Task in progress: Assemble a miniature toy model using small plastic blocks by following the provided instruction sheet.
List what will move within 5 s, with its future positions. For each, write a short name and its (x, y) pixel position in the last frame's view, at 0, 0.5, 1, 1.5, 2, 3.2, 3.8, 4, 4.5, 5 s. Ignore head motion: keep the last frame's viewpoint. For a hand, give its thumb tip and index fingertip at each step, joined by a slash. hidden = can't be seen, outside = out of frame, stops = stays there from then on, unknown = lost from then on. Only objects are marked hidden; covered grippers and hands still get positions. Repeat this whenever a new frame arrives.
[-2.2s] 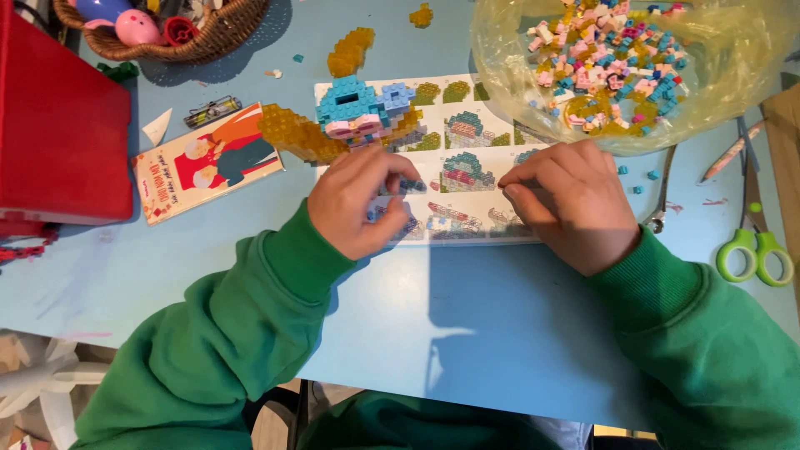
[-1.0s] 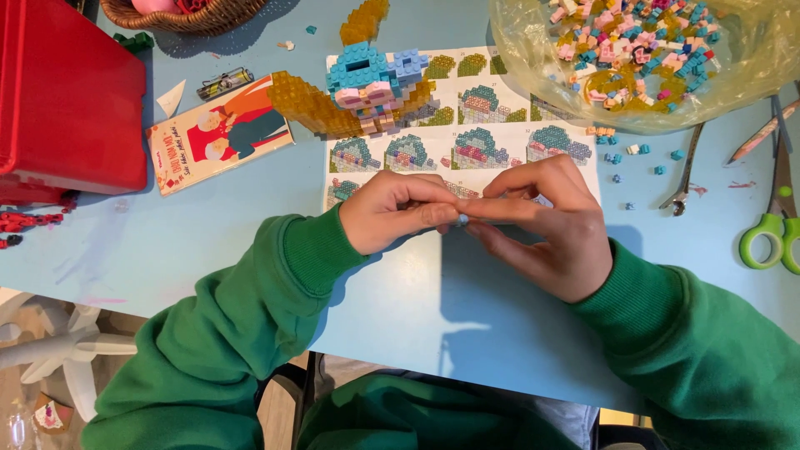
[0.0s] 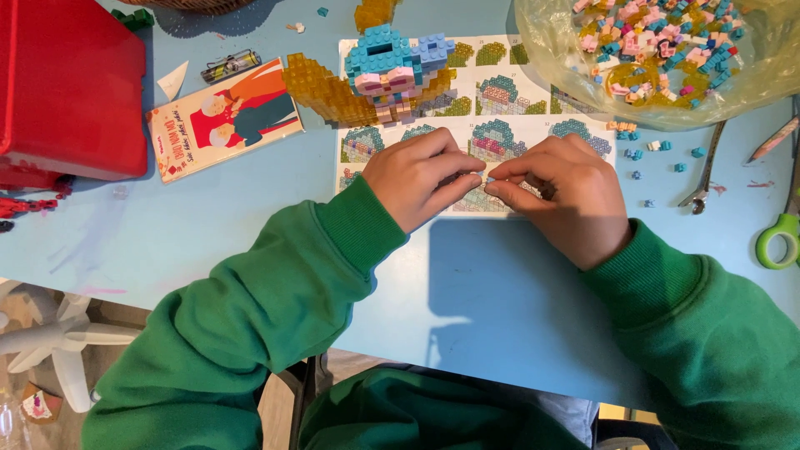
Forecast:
left hand: (476, 177)/(479, 166) (482, 167)/(479, 161) (477, 174)/(478, 163) (476, 175)/(478, 162) (475, 174)/(477, 163) (473, 177)/(481, 156) (465, 189)/(468, 176) (466, 194)/(466, 173) (355, 181)/(364, 171) (353, 193)/(365, 177)
right hand: (491, 186)/(496, 176) (504, 171)/(511, 165) (504, 170)/(511, 164) (503, 173)/(510, 168) (504, 170)/(511, 166) (492, 176)/(497, 170) (502, 189)/(482, 170) (494, 182)/(485, 167) (488, 199)/(491, 153) (471, 207)/(492, 157)

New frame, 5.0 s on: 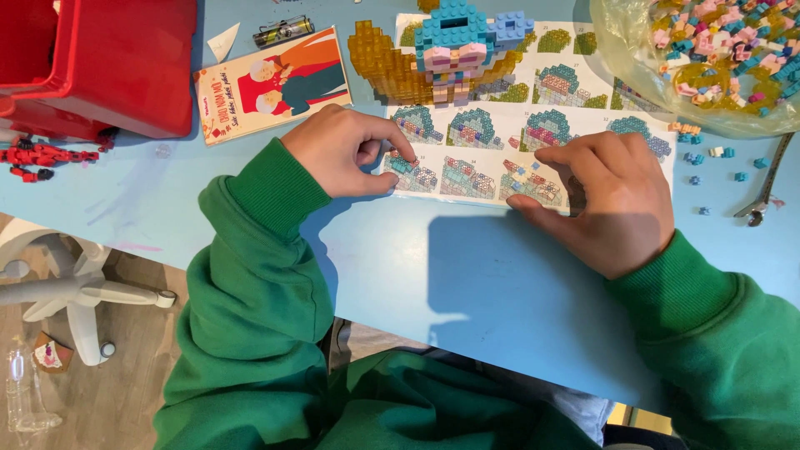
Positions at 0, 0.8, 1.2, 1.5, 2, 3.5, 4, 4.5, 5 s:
tiny light blue block: hidden hidden hidden hidden hidden (683, 137) (627, 156) (570, 175) (571, 179)
left hand: (394, 177)/(407, 162) (393, 177)/(403, 169) (402, 183)/(412, 171) (395, 179)/(402, 165) (401, 176)/(411, 156) (404, 178)/(413, 160) (409, 189)/(430, 148) (439, 190)/(468, 157) (506, 165)/(533, 160)
right hand: (514, 203)/(545, 153) (535, 182)/(569, 172) (545, 184)/(557, 158) (543, 183)/(551, 163) (746, 163)/(736, 148) (683, 149)/(700, 133) (578, 182)/(569, 165) (569, 193)/(591, 174) (566, 189)/(581, 175)

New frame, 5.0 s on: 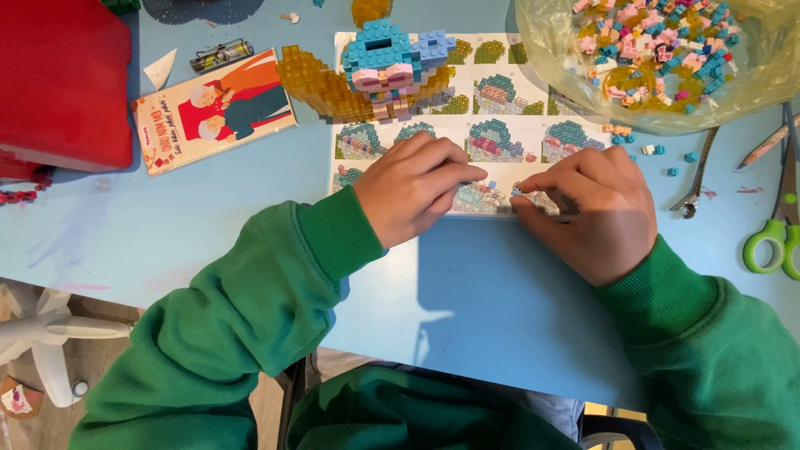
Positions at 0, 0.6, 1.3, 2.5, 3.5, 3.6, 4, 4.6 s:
tiny light blue block: (516, 191) (506, 184) (503, 185) (498, 181) (498, 181) (498, 181) hidden hidden
left hand: (454, 181)/(479, 175) (494, 195)/(489, 192) (487, 198)/(478, 185) (471, 179)/(493, 170) (474, 183)/(490, 176) (476, 185)/(490, 176) stops
right hand: (514, 200)/(527, 186) (514, 188)/(519, 176) (509, 183)/(515, 182) (655, 157)/(650, 136) (676, 82)/(674, 64) (696, 54)/(689, 34) (609, 26)/outside outside

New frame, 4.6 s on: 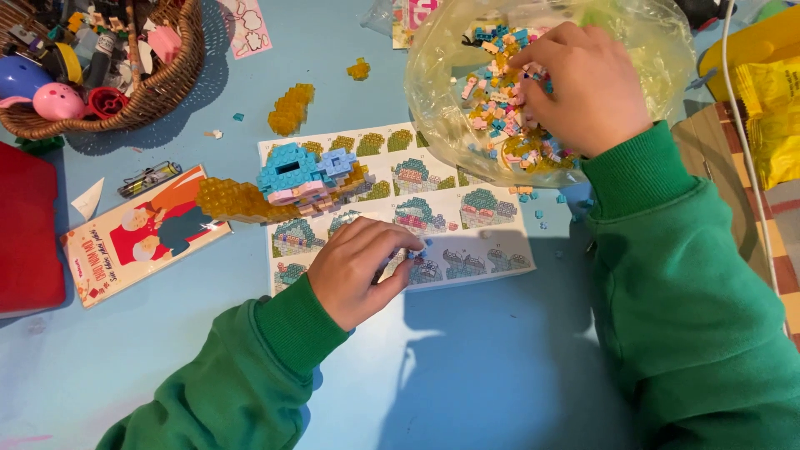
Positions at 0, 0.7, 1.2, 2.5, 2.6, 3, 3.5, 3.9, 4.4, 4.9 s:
tiny white block: hidden hidden hidden hidden hidden hidden (560, 143) (544, 177) (462, 247) (502, 259)
left hand: (407, 262)/(417, 250) (407, 266)/(415, 254) (407, 269)/(415, 257) (413, 270)/(419, 257) (412, 270)/(418, 256) (411, 272)/(418, 257) (409, 272)/(416, 257) (411, 269)/(421, 260) (417, 252)/(426, 245) (427, 256)/(432, 235)
right hand: (526, 75)/(520, 58) (530, 81)/(521, 70) (583, 63)/(552, 68) (558, 157)/(564, 164) (567, 147)/(564, 156) (578, 145)/(569, 152) (575, 144)/(559, 135) (562, 183)/(541, 174) (491, 244)/(502, 254) (484, 264)/(493, 250)

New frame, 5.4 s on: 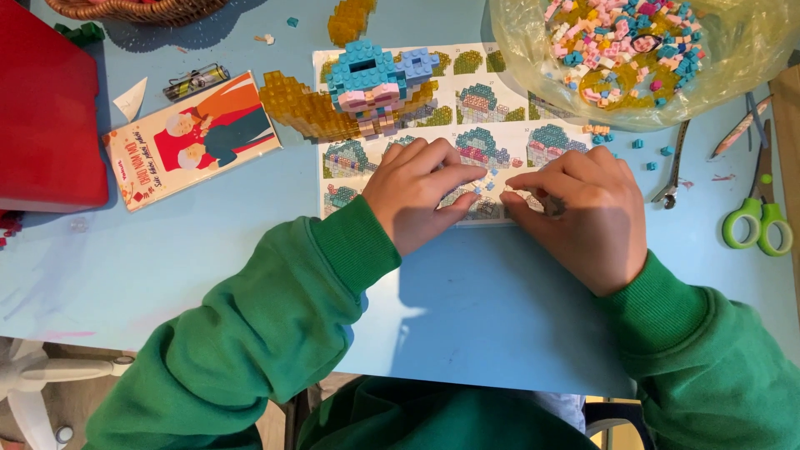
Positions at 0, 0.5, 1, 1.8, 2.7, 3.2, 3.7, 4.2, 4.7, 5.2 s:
tiny white block: (516, 191) (499, 183) (500, 182) (498, 184) hidden hidden hidden hidden hidden hidden
left hand: (468, 191)/(482, 175) (476, 196)/(483, 181) (475, 195)/(482, 182) (476, 195)/(482, 183) (470, 200)/(489, 177) (468, 203)/(477, 182) stops
right hand: (507, 195)/(512, 183) (502, 190)/(511, 176) (504, 187)/(511, 176) (506, 187)/(509, 176) (517, 184)/(519, 202) (512, 188)/(514, 189) (636, 104)/(623, 85) (632, 91)/(613, 61) (636, 74)/(613, 67) (636, 76)/(625, 65)

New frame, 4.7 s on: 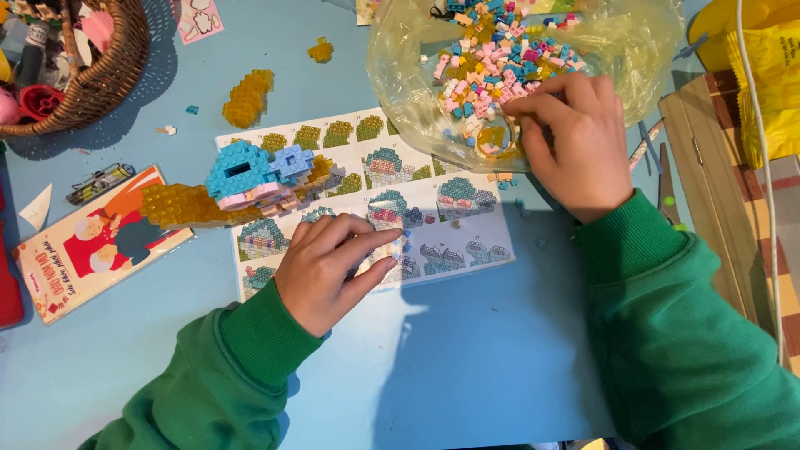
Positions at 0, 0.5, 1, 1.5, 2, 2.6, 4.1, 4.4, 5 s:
tiny cream block: hidden hidden hidden hidden hidden hidden hidden (422, 225) (398, 253)
right hand: (529, 112)/(508, 107) (532, 112)/(521, 102) (503, 132)/(484, 111) (494, 129)/(480, 121) (493, 129)/(485, 126) (512, 122)/(537, 70) (516, 88)/(537, 78) (424, 220)/(427, 216) (408, 250)/(395, 246)

